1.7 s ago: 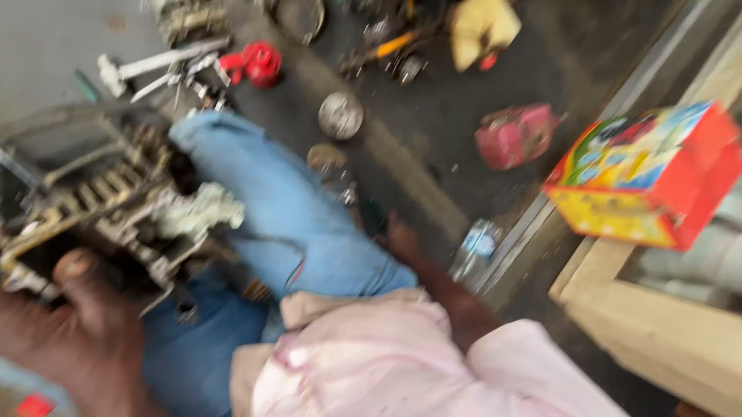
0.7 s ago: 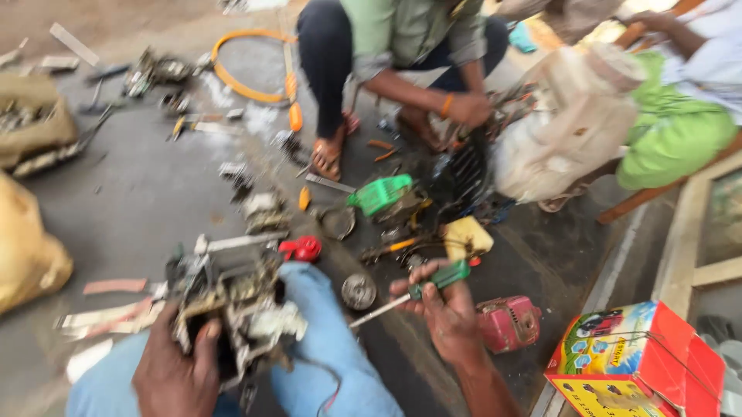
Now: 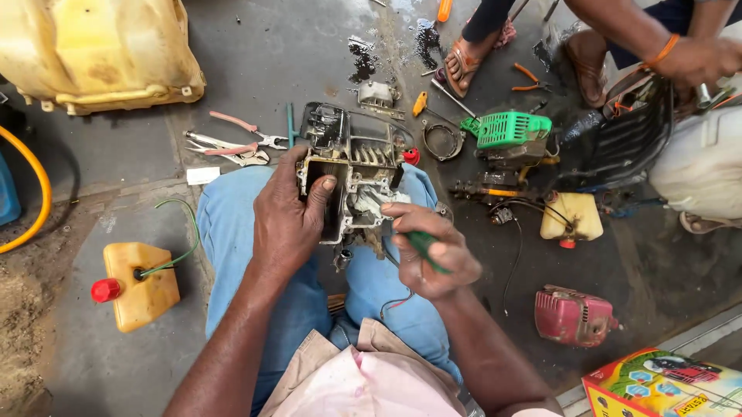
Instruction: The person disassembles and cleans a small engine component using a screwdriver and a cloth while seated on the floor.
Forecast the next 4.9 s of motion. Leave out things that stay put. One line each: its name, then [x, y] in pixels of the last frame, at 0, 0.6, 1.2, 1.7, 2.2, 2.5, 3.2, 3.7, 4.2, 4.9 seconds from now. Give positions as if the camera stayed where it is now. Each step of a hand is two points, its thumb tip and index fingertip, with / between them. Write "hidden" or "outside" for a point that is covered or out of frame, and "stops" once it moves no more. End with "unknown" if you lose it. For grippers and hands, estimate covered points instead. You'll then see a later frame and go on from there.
small metal engine block: [351, 171] [357, 168] [359, 170] [361, 169] [365, 171] [361, 167] [363, 167] [369, 173] stops
large green-handled screwdriver: [412, 234] [413, 216] [451, 220] [400, 246] [443, 232] [467, 245] [387, 268] [435, 239] [410, 240] [383, 276]
white cleaning rag: [378, 205] [373, 202] [382, 202] [363, 200] [375, 206] [380, 202] [391, 202] [377, 208] [380, 201] [397, 207]
left hand: [333, 176]/[307, 143] [340, 174]/[315, 140] [338, 171]/[317, 144] [345, 175]/[321, 144] [344, 173]/[323, 144] [341, 173]/[319, 143] [348, 179]/[323, 148] stops
right hand: [396, 239]/[435, 239] [414, 239]/[426, 211] [482, 256]/[469, 214] [396, 281]/[389, 243] [461, 241]/[432, 247] [531, 294]/[478, 279] [357, 278]/[387, 262] [413, 241]/[417, 248] [382, 241]/[399, 247] [347, 267]/[386, 268]

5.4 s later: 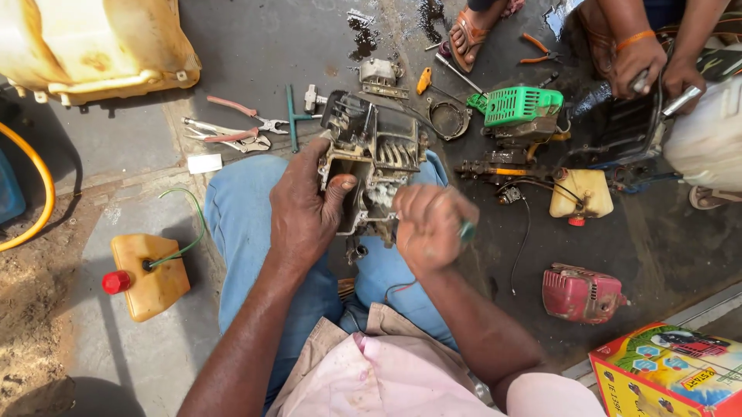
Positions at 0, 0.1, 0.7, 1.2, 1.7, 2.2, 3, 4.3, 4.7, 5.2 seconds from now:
small metal engine block: [371, 162] [372, 159] [367, 158] [369, 160] [367, 159] [484, 137] [473, 135] [463, 131] [455, 125] [486, 158]
large green-handled screwdriver: [458, 226] [467, 215] [528, 205] [422, 220] [622, 300] [571, 277] [675, 235] [456, 311] [512, 278] [683, 296]
white cleaning rag: [383, 196] [386, 195] [390, 197] [387, 197] [551, 283] [516, 287] [597, 236] hidden hidden hidden
left hand: [356, 174]/[327, 139] [356, 173]/[327, 138] [353, 168]/[324, 137] [354, 167]/[328, 138] [348, 169]/[325, 141] [416, 145]/[410, 112] [396, 134]/[407, 107] [419, 139]/[409, 117] [406, 135]/[404, 117] [383, 180]/[384, 136]
right hand: [442, 204]/[430, 231] [466, 187]/[446, 218] [602, 175]/[552, 205] [404, 218]/[426, 212] [579, 297]/[580, 279] [545, 272]/[547, 272] [607, 232]/[659, 217] [408, 310]/[412, 285] [477, 267]/[488, 262] [648, 262]/[667, 208]

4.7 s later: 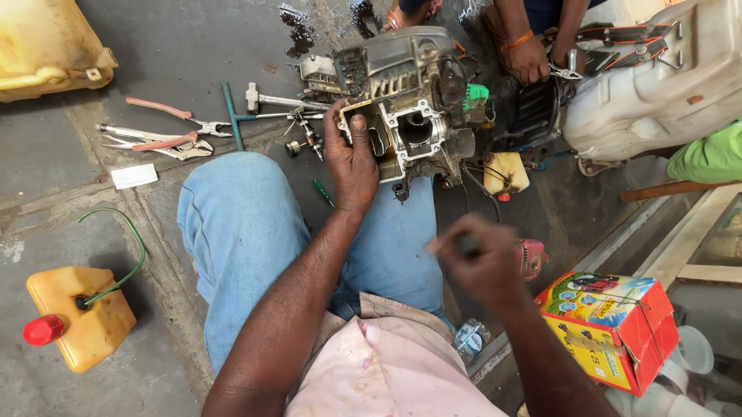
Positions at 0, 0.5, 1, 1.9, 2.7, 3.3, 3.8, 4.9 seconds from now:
small metal engine block: [406, 107] [453, 131] [457, 134] [408, 99] [403, 99] [397, 85] [49, 171] [149, 80]
large green-handled screwdriver: [470, 247] [618, 236] [683, 252] [563, 165] [648, 190] [676, 251] [304, 188] [317, 199]
white cleaning rag: hidden hidden hidden hidden hidden hidden [280, 259] [326, 251]
left hand: [360, 117]/[353, 101] [358, 157]/[348, 114] [296, 139]/[285, 86] [354, 109]/[354, 95] [351, 112]/[354, 98] [326, 99]/[344, 84] [0, 147]/[14, 133] [71, 124]/[72, 108]
right hand: [438, 241]/[446, 236] [590, 212]/[597, 167] [644, 163]/[660, 95] [599, 225]/[619, 177] [714, 203]/[715, 185] [721, 219]/[736, 209] [298, 183]/[307, 167] [339, 252]/[339, 224]

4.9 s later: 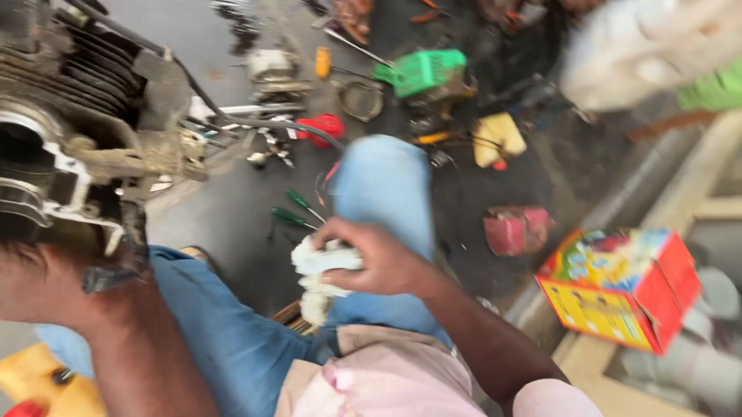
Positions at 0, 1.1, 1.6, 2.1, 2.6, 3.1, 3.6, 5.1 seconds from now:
small metal engine block: [81, 139] [237, 106] [236, 102] [270, 104] [289, 105] [301, 112] [293, 107] [347, 115]
white cleaning rag: [322, 272] [393, 233] [393, 239] [461, 163] [331, 118] [354, 149] [455, 208] [376, 187]
left hand: outside/[4, 190] [176, 134]/[170, 118] [171, 130]/[158, 109] [198, 114]/[187, 96] [247, 121]/[231, 101] [266, 130]/[248, 107] [255, 123]/[238, 102] [315, 152]/[282, 118]
right hand: [333, 276]/[329, 246] [405, 263]/[403, 229] [401, 260]/[405, 233] [468, 161]/[475, 138] [333, 168]/[309, 127] [346, 205]/[342, 158] [475, 206]/[486, 199] [369, 282]/[386, 228]

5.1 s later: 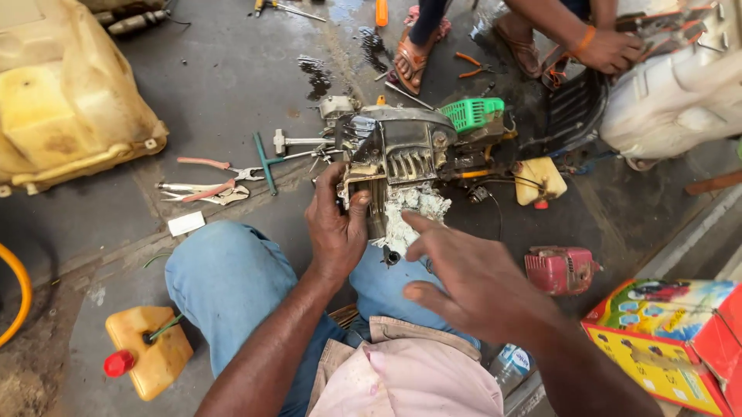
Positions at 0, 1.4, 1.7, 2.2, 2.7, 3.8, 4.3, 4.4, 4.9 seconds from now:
small metal engine block: [392, 162] [338, 163] [330, 169] [335, 161] [374, 158] stops
large green-handled screwdriver: hidden hidden hidden [476, 169] [515, 203] [445, 222] [446, 199] [479, 219] [445, 220]
white cleaning rag: [413, 217] [377, 207] [374, 215] [380, 202] [409, 204] [397, 191] [399, 195] stops
left hand: [366, 189]/[343, 164] [325, 181]/[293, 164] [318, 188]/[287, 171] [325, 177]/[296, 159] [358, 174]/[329, 155] [356, 173]/[327, 154] [358, 174]/[329, 153] stops
right hand: [406, 287]/[420, 247] [351, 228]/[349, 219] [336, 226]/[336, 218] [480, 167]/[479, 161] [528, 214]/[556, 192] [426, 231]/[451, 214] [432, 209]/[456, 193] [463, 231]/[492, 213] [427, 225]/[448, 211]

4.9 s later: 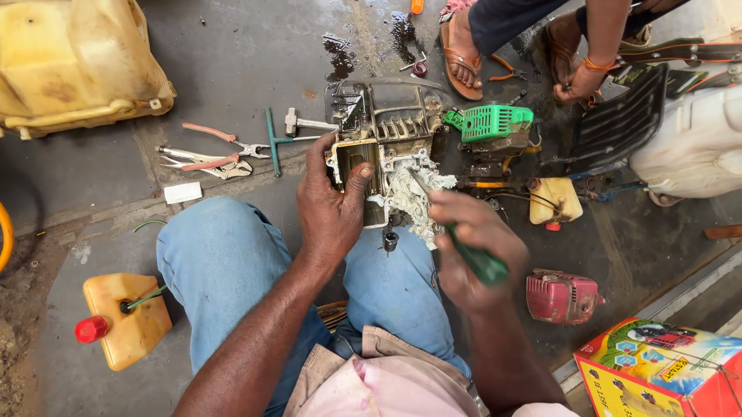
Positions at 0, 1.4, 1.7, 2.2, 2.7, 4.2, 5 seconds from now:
small metal engine block: [385, 146] [394, 142] [372, 150] [385, 154] [404, 164] [418, 144] [483, 218]
large green-handled screwdriver: [458, 235] [511, 221] [487, 265] [441, 220] [441, 296] hidden hidden
white cleaning rag: [415, 195] [416, 199] [405, 202] [401, 195] [429, 269] hidden hidden
left hand: [372, 166]/[341, 136] [368, 157]/[343, 130] [352, 166]/[327, 140] [370, 176]/[341, 144] [364, 175]/[349, 148] [350, 153]/[359, 133] [316, 265]/[308, 215]
right hand: [436, 237]/[463, 226] [553, 266]/[511, 221] [450, 249]/[452, 218] [414, 227]/[410, 193] [469, 304]/[438, 287] [461, 330]/[453, 320] [463, 327]/[463, 324]

